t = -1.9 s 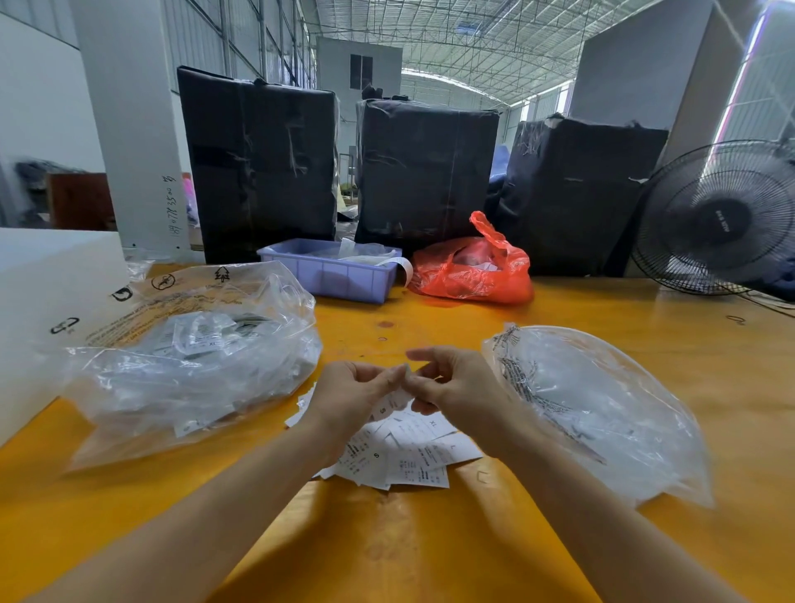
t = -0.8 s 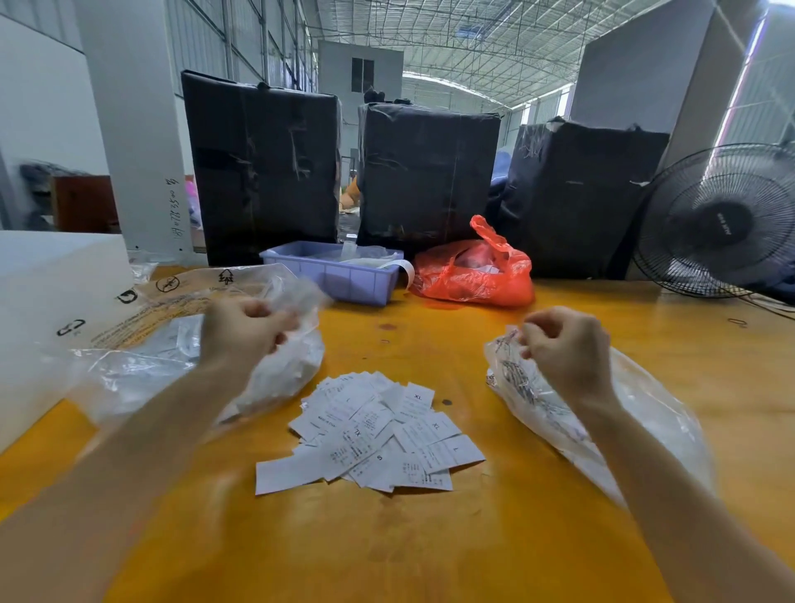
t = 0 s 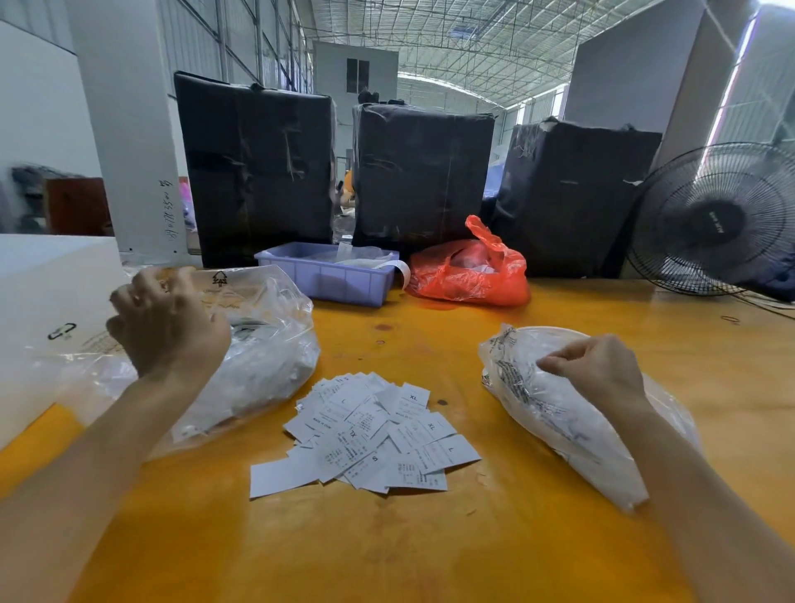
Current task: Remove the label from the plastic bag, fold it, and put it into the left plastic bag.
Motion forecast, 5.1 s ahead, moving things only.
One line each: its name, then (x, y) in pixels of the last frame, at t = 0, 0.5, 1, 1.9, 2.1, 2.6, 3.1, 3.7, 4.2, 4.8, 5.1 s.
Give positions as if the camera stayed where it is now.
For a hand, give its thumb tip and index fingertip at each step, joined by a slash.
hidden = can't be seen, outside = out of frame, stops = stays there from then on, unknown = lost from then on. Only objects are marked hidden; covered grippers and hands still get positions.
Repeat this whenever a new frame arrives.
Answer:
white printed label: (424, 431) (424, 431) (424, 431) (424, 431) (420, 428) (447, 338) (436, 345) (438, 345) (429, 353) (426, 372) (427, 380)
small clear plastic sleeve: hidden hidden (399, 352) (383, 379) (393, 383) (399, 382) (408, 386) (408, 380) (405, 379) (394, 379) (391, 374)
left hand: (208, 316)/(176, 286) (333, 339)/(326, 305) (416, 352)/(428, 376) (384, 393)/(382, 378) (402, 376)/(392, 377) (408, 382)/(400, 383) (417, 383)/(416, 388) (411, 384)/(414, 384) (412, 382)/(411, 380) (405, 383)/(397, 379) (403, 380)/(394, 370)
right hand: (534, 360)/(548, 368) (563, 353)/(557, 341) (408, 359)/(409, 342) (431, 442)/(408, 402) (427, 429)/(419, 414) (423, 349)/(431, 343) (413, 352)/(420, 345) (415, 348)/(423, 343) (405, 357)/(411, 351) (414, 370)/(416, 377) (414, 382)/(421, 382)

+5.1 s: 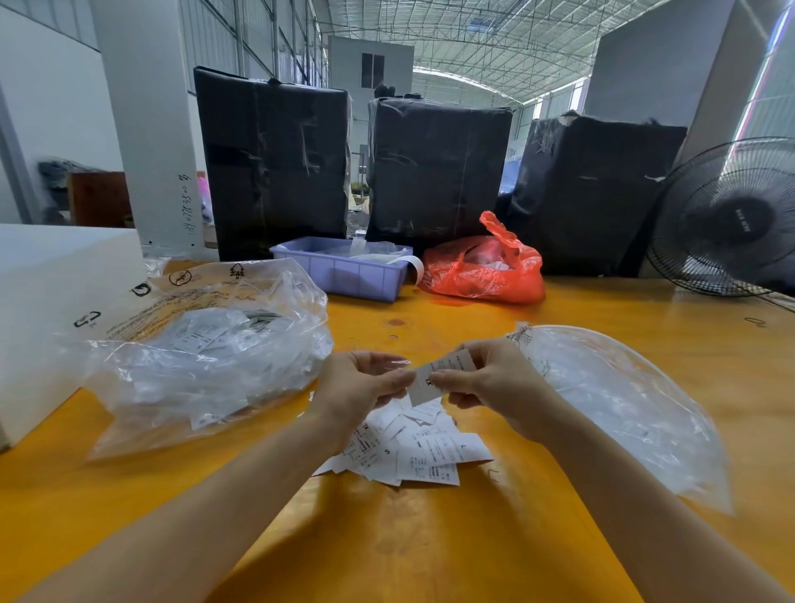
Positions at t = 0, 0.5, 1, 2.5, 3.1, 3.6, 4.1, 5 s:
white printed label: (441, 375) (409, 379) (416, 368) (283, 300) hidden hidden hidden hidden
white printed label: (456, 449) (456, 449) (456, 449) (456, 449) (456, 449) (456, 449) (457, 447) (457, 355)
small clear plastic sleeve: (405, 368) (410, 371) (416, 365) (283, 300) hidden hidden hidden hidden
small clear plastic sleeve: hidden hidden hidden hidden hidden hidden (399, 376) (380, 346)
left hand: (417, 375)/(408, 364) (420, 377)/(404, 358) (409, 354)/(411, 370) (281, 299)/(278, 308) (226, 314)/(196, 290) (446, 414)/(439, 368) (395, 374)/(403, 371) (408, 360)/(395, 354)
right hand: (428, 377)/(435, 377) (421, 367)/(407, 371) (431, 354)/(425, 325) (579, 368)/(579, 358) (605, 372)/(604, 390) (410, 390)/(419, 398) (461, 465)/(452, 431) (446, 365)/(446, 325)

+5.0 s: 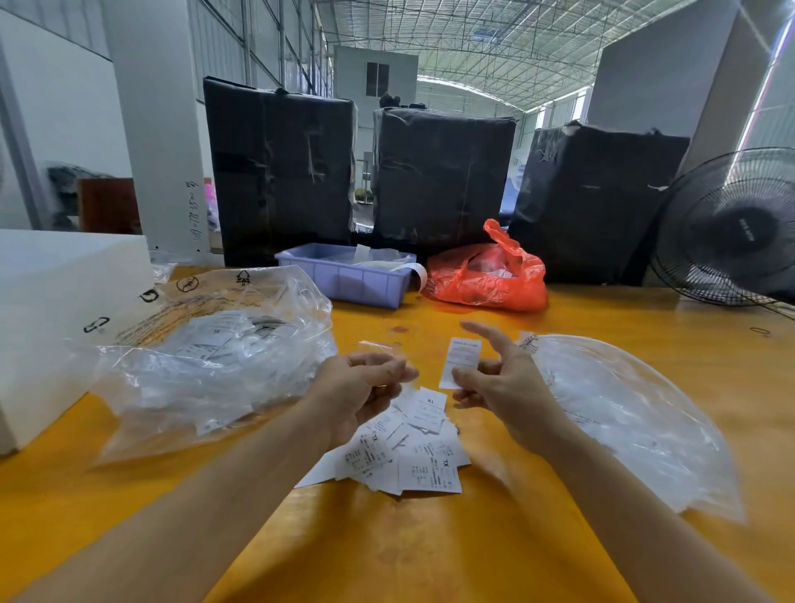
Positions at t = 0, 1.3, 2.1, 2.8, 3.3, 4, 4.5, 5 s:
white printed label: (461, 363) (476, 344) (456, 351) (462, 345) (471, 339) (454, 355) (452, 360) (444, 369)
small clear plastic sleeve: (384, 353) (415, 384) (420, 388) (427, 381) (433, 384) (419, 380) stops
left hand: (412, 367)/(399, 362) (428, 391)/(418, 378) (434, 392)/(420, 373) (426, 385)/(427, 374) (426, 388)/(434, 381) (435, 387)/(417, 370) (431, 387)/(414, 370) (429, 386)/(410, 368)
right hand: (450, 373)/(450, 333) (459, 348)/(486, 305) (454, 343)/(464, 340) (461, 336)/(470, 335) (468, 331)/(476, 325) (436, 362)/(449, 337) (435, 365)/(444, 348) (429, 375)/(436, 359)

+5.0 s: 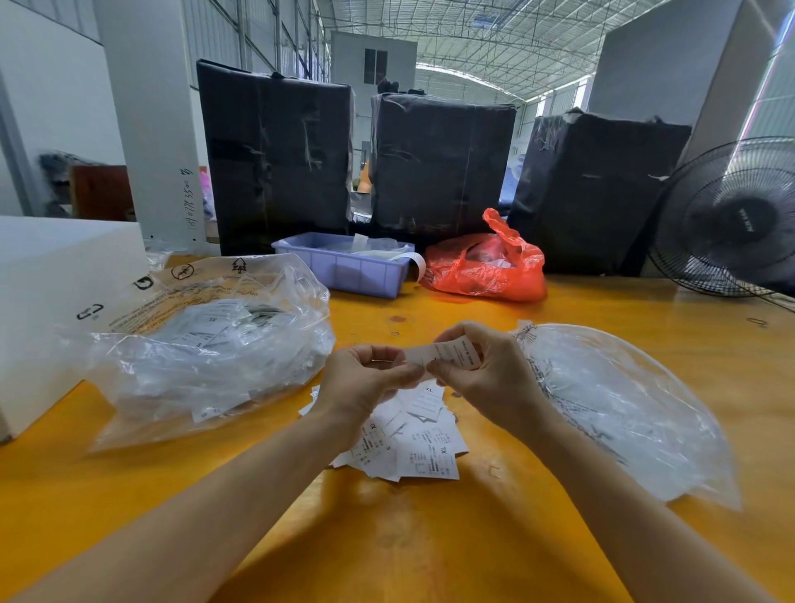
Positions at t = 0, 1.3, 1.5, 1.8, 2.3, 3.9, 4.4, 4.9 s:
white printed label: (442, 357) (448, 341) (447, 345) (439, 354) (426, 378) (393, 336) hidden hidden
small clear plastic sleeve: (414, 366) (413, 373) (415, 374) (414, 368) (418, 375) (393, 336) hidden hidden
left hand: (428, 374)/(408, 356) (419, 365)/(410, 358) (418, 365)/(412, 359) (419, 366)/(413, 360) (422, 373)/(418, 367) (380, 334)/(375, 334) unknown
right hand: (427, 363)/(434, 347) (453, 340)/(457, 328) (451, 344)/(454, 332) (446, 351)/(447, 343) (431, 371)/(436, 353) (485, 327)/(478, 321) (564, 396)/(571, 380) (499, 318)/(500, 304)

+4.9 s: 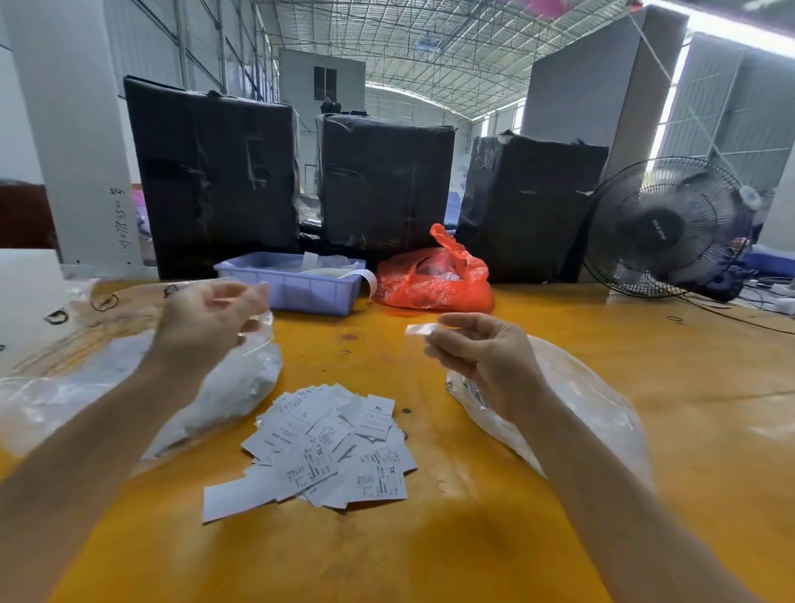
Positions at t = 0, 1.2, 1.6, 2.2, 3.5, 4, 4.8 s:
white printed label: hidden hidden hidden hidden (394, 439) (384, 376) (386, 361)
small clear plastic sleeve: (424, 331) (361, 365) (315, 366) (325, 381) (343, 401) (336, 394) (358, 391)
left hand: (262, 280)/(247, 289) (355, 353)/(353, 375) (315, 352)/(305, 348) (318, 374)/(322, 375) (342, 386)/(344, 390) (347, 375)/(349, 376) (364, 392)/(364, 387)
right hand: (435, 335)/(438, 320) (368, 374)/(379, 350) (376, 417)/(378, 399) (409, 424)/(360, 396) (392, 451)/(382, 410) (394, 381)/(390, 382) (383, 359)/(383, 346)

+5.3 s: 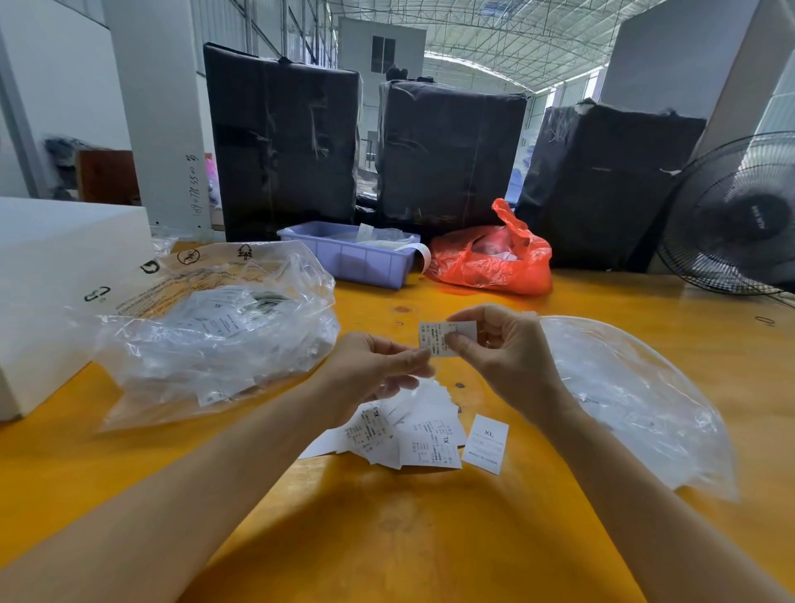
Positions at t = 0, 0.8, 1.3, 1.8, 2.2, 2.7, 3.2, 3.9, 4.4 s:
white printed label: (447, 338) (439, 352) (426, 373) (402, 374) (424, 350) hidden hidden hidden hidden
small clear plastic sleeve: (421, 359) (420, 360) (421, 373) (402, 370) (424, 350) hidden hidden hidden hidden
left hand: (432, 356)/(430, 363) (429, 356)/(428, 361) (431, 352)/(434, 370) (409, 328)/(416, 355) (412, 361)/(408, 356) unknown
right hand: (444, 335)/(445, 323) (437, 349)/(435, 338) (430, 362)/(430, 333) (412, 362)/(405, 343) (446, 340)/(452, 331) (557, 402)/(572, 373) (576, 369)/(577, 361) (565, 341)/(583, 353) (445, 327)/(446, 307)

